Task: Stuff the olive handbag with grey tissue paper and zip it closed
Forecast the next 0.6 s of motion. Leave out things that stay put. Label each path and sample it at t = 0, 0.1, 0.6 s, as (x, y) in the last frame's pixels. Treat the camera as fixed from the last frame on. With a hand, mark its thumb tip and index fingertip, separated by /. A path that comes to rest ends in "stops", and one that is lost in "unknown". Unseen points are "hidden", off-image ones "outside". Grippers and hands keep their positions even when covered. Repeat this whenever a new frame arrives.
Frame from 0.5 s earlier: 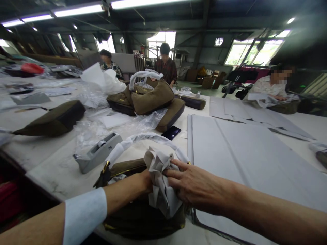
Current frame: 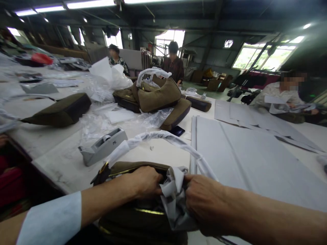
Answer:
olive handbag with white-wrapped handle: (138, 208) (139, 208) (144, 211)
right hand: (196, 215)/(198, 215) (192, 221)/(194, 223) (187, 216)/(186, 211)

